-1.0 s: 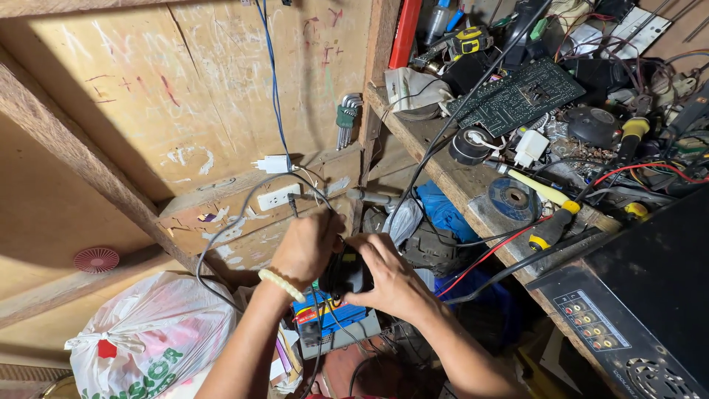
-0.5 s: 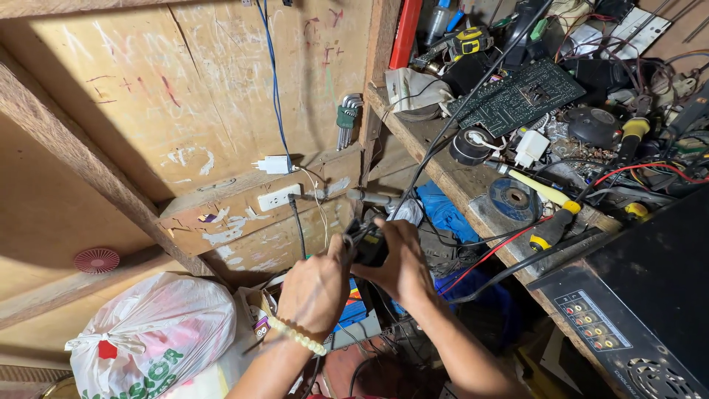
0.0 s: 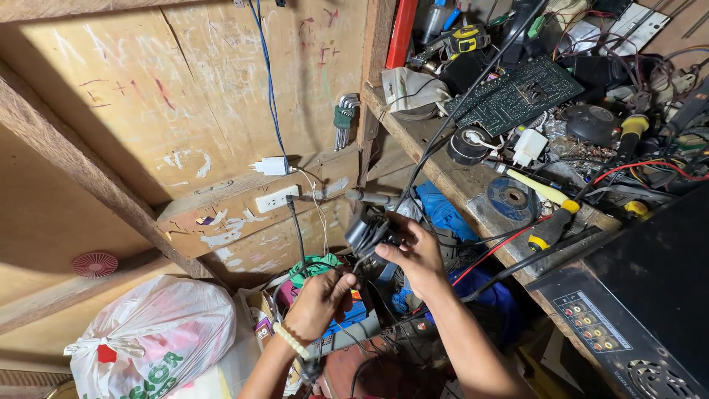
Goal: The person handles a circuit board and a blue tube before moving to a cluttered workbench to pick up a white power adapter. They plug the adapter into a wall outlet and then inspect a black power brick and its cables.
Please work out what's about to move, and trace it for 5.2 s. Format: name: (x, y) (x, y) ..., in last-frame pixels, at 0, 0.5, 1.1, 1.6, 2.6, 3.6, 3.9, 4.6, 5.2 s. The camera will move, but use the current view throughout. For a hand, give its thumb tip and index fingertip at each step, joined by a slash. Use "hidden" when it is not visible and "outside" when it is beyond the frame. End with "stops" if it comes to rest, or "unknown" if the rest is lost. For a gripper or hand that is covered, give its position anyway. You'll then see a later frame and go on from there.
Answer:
black power brick with cable: (369, 234) (356, 274) (349, 293) (353, 282) (391, 214) (375, 277) (350, 306) (357, 254) (360, 243)
left hand: (353, 278)/(345, 296) (334, 246)/(342, 267) (347, 247)/(339, 250) (356, 241)/(353, 238) (354, 306)/(360, 283) (329, 254)/(318, 279) (352, 234)/(333, 235) (343, 267)/(337, 250) (342, 293)/(334, 293)
right hand: (381, 251)/(386, 216) (386, 299)/(357, 244) (359, 333)/(343, 264) (350, 312)/(346, 250) (378, 233)/(398, 192) (420, 290)/(363, 234) (366, 339)/(343, 262) (344, 282)/(362, 232) (361, 267)/(374, 222)

